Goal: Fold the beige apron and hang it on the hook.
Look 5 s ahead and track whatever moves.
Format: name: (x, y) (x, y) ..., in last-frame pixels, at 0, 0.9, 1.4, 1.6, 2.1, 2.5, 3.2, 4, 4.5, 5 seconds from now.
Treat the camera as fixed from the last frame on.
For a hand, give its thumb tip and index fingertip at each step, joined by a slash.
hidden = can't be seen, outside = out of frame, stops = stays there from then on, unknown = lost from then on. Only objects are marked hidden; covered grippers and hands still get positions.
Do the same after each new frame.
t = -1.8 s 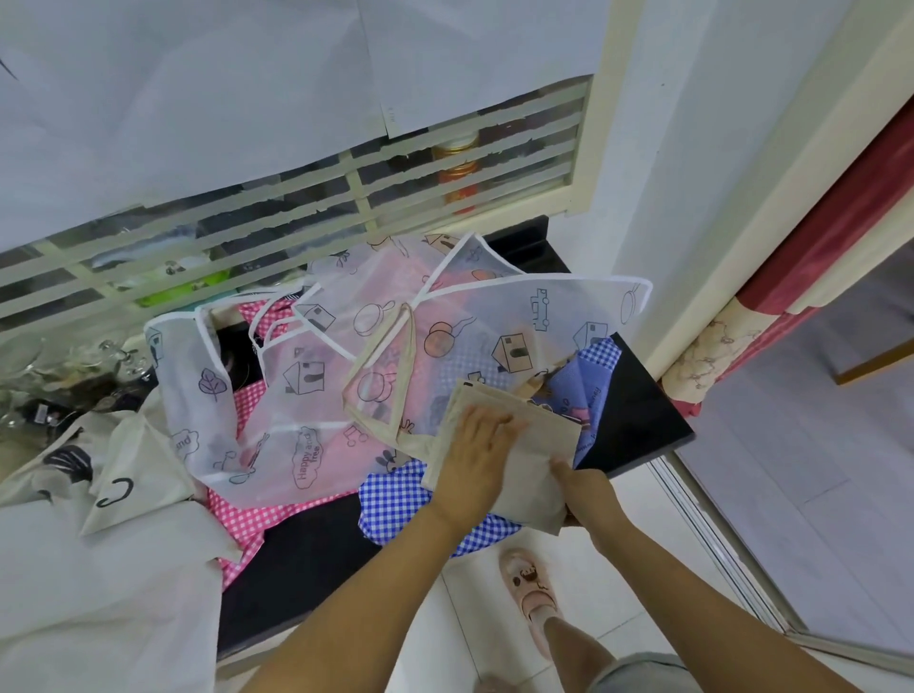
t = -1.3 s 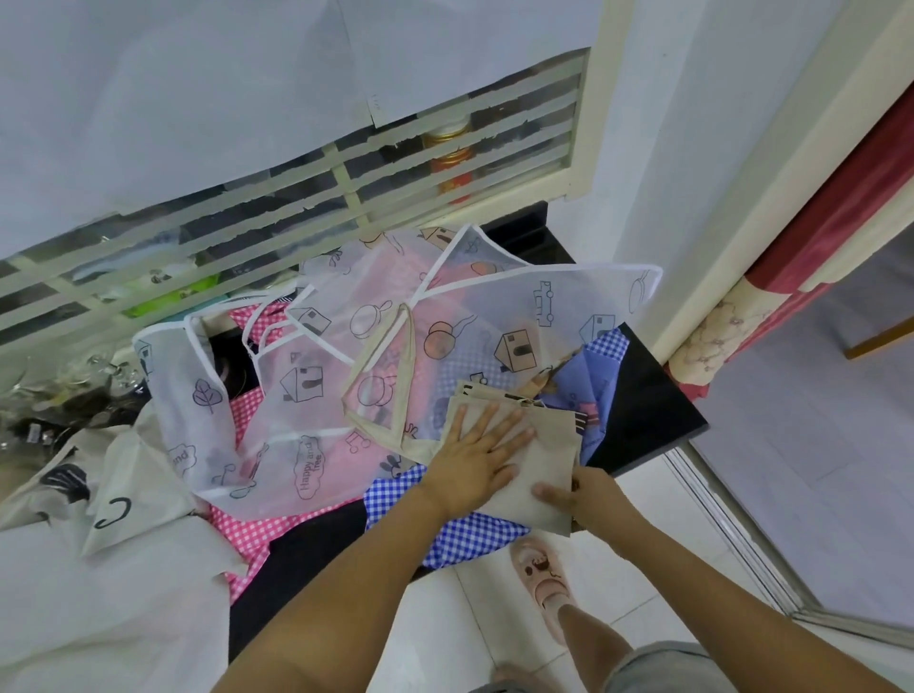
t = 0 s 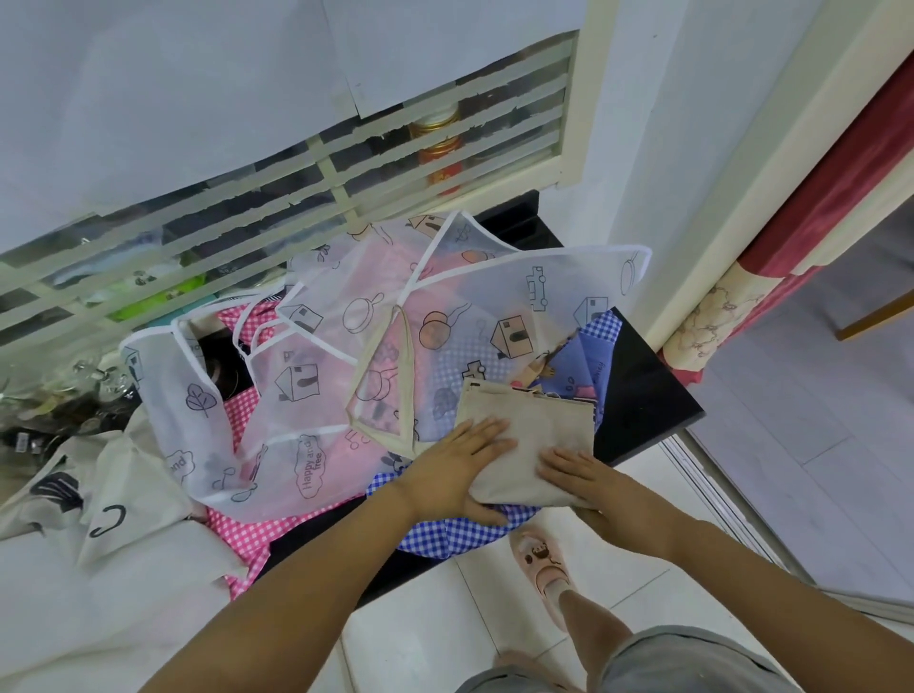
beige apron: (526, 444) (529, 418) (520, 423) (521, 428) (506, 479) (446, 541) (380, 600) (408, 484) (414, 456) (471, 432)
left hand: (506, 512)/(515, 432) (489, 404)/(478, 396) (482, 416)/(462, 388) (466, 421)/(453, 416) (499, 470)/(508, 468) (457, 542)/(474, 499) (379, 572)/(425, 540) (448, 549)/(469, 429) (426, 448)/(444, 408) (459, 444)/(481, 392)
right hand: (560, 504)/(535, 456) (575, 397)/(576, 384) (520, 421)/(543, 392) (529, 419)/(552, 397) (507, 480)/(528, 478) (490, 538)/(467, 487) (476, 605)/(364, 643) (419, 498)/(431, 474) (422, 453)/(434, 454) (471, 407)/(539, 423)

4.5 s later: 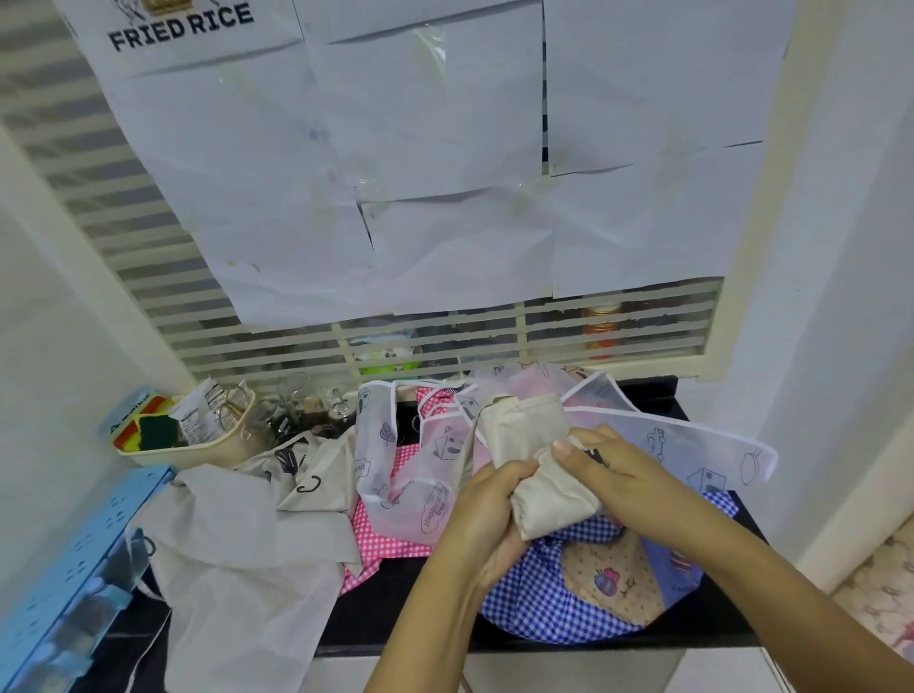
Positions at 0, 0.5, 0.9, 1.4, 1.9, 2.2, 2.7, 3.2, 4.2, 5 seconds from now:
beige apron: (536, 463) (572, 459) (555, 466) (565, 492) (575, 500) (569, 524) (491, 609) (439, 592) (414, 450) (353, 427)
left hand: (542, 465)/(559, 450) (563, 466)/(584, 443) (562, 488)/(575, 472) (553, 466)/(575, 477) (578, 470)/(581, 468) (573, 492)/(572, 482) (522, 600)/(528, 594) (456, 560)/(465, 568) (387, 444)/(419, 433) (353, 419)/(366, 404)
right hand: (546, 442)/(546, 472) (577, 443)/(613, 460) (588, 526)/(561, 470) (588, 539)/(568, 503) (567, 476)/(567, 474) (561, 488)/(574, 500) (527, 563)/(510, 538) (522, 505)/(524, 507) (459, 500)/(437, 418) (599, 403)/(620, 453)

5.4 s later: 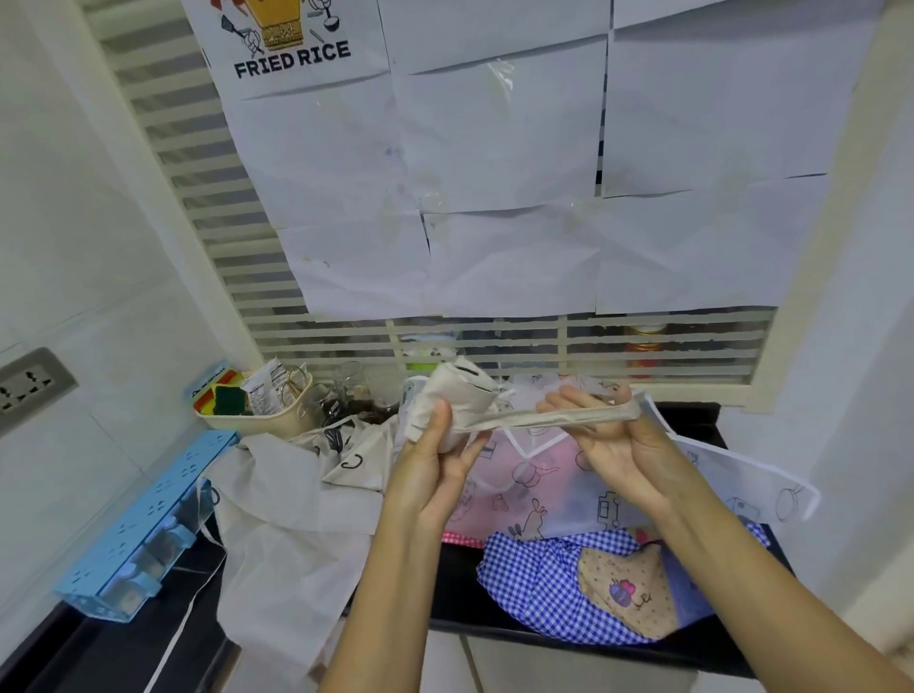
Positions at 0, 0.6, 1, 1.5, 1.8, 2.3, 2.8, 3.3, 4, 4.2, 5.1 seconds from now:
beige apron: (451, 402) (561, 466) (509, 438) (510, 470) (472, 431) (477, 384) (518, 408) (541, 399) (487, 312) (471, 234) (523, 63)
left hand: (451, 401)/(467, 394) (559, 471)/(563, 460) (511, 459)/(508, 439) (503, 490)/(501, 466) (489, 453)/(492, 435) (464, 419)/(451, 356) (516, 386)/(514, 370) (544, 380)/(543, 361) (510, 309)/(491, 270) (485, 220)/(455, 190) (521, 63)/(497, 67)
right hand: (624, 393)/(554, 392) (538, 343)/(530, 371) (502, 387)/(481, 374) (524, 444)/(560, 458) (514, 421)/(468, 413) (514, 381)/(498, 392) (525, 396)/(518, 397) (542, 374)/(543, 367) (505, 275)/(484, 262) (486, 216)/(471, 163) (537, 35)/(504, 10)

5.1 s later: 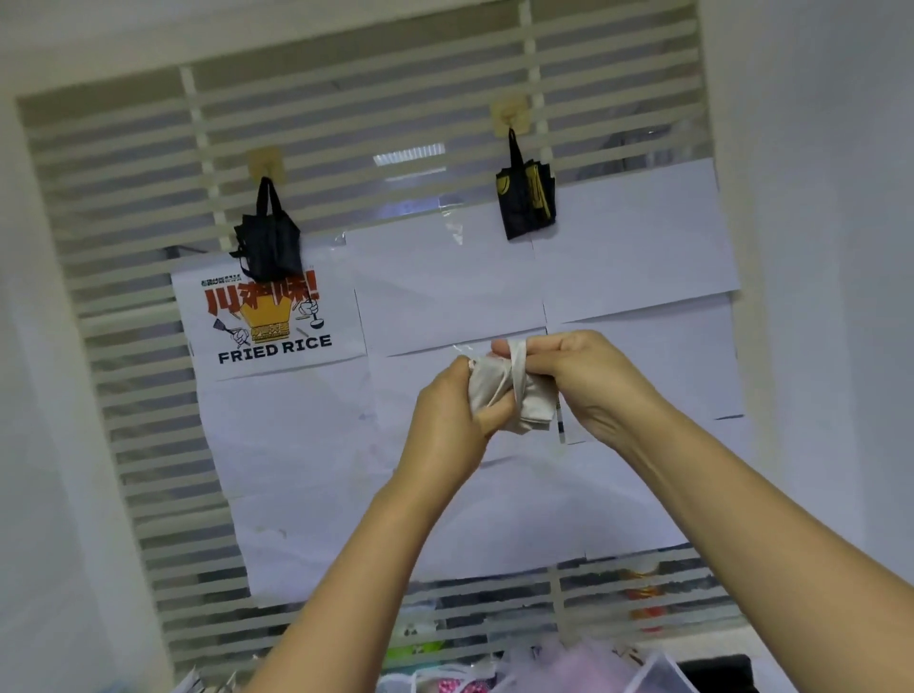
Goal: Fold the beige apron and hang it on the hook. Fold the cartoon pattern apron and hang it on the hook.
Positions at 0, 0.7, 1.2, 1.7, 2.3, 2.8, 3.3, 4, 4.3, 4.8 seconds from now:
beige apron: (511, 390) (524, 218) (515, 147) (509, 145) (508, 139) (504, 150) (510, 159) hidden hidden hidden
translucent cartoon pattern apron: (564, 674) (564, 674) (564, 674) (564, 674) (564, 674) (564, 674) (564, 674) (564, 674) (564, 674) outside
left hand: (510, 390)/(491, 397) (511, 217)/(528, 219) (500, 148)/(504, 156) (497, 142)/(497, 158) (492, 134)/(491, 154) (486, 144)/(483, 158) (483, 172)/(483, 194) (450, 563)/(447, 559) outside outside
right hand: (518, 368)/(490, 353) (537, 190)/(520, 199) (520, 111)/(527, 113) (522, 97)/(524, 96) (509, 100)/(513, 119) (506, 118)/(510, 126) (517, 136)/(505, 137) (512, 466)/(508, 460) (544, 661)/(537, 620) outside

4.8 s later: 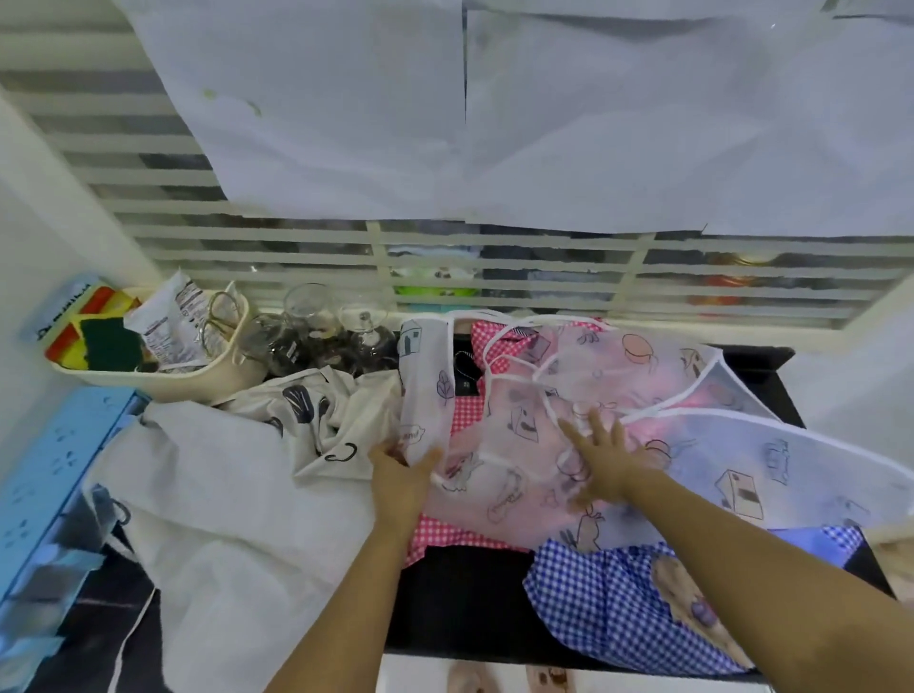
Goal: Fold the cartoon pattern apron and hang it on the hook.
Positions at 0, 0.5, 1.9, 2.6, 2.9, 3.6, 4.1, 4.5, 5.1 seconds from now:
translucent cartoon pattern apron: (600, 446) (611, 430) outside outside outside outside outside (576, 482) (557, 486)
left hand: (449, 443)/(408, 445) (470, 398)/(481, 384) unknown
right hand: (569, 502)/(564, 417) (595, 457)/(592, 428) unknown

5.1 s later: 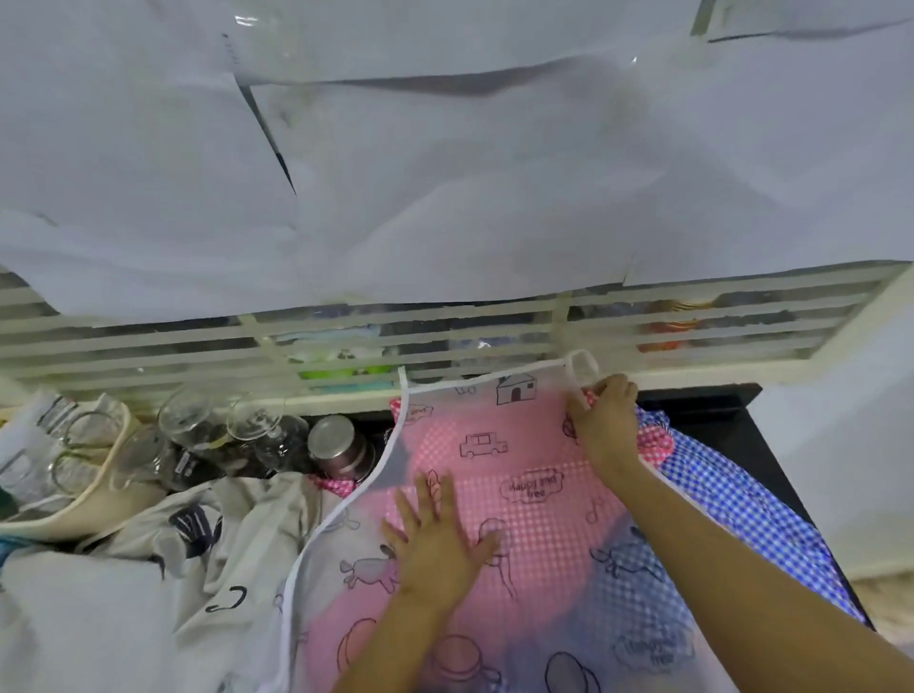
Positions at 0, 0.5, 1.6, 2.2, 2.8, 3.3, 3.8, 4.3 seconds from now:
translucent cartoon pattern apron: (507, 586) (474, 640) (454, 687) outside (516, 686) outside outside outside
left hand: (499, 523)/(441, 465) (418, 632)/(420, 573) outside outside/(452, 687) outside outside outside outside
right hand: (578, 401)/(593, 397) (493, 663)/(488, 543) outside/(495, 630) outside outside outside outside unknown

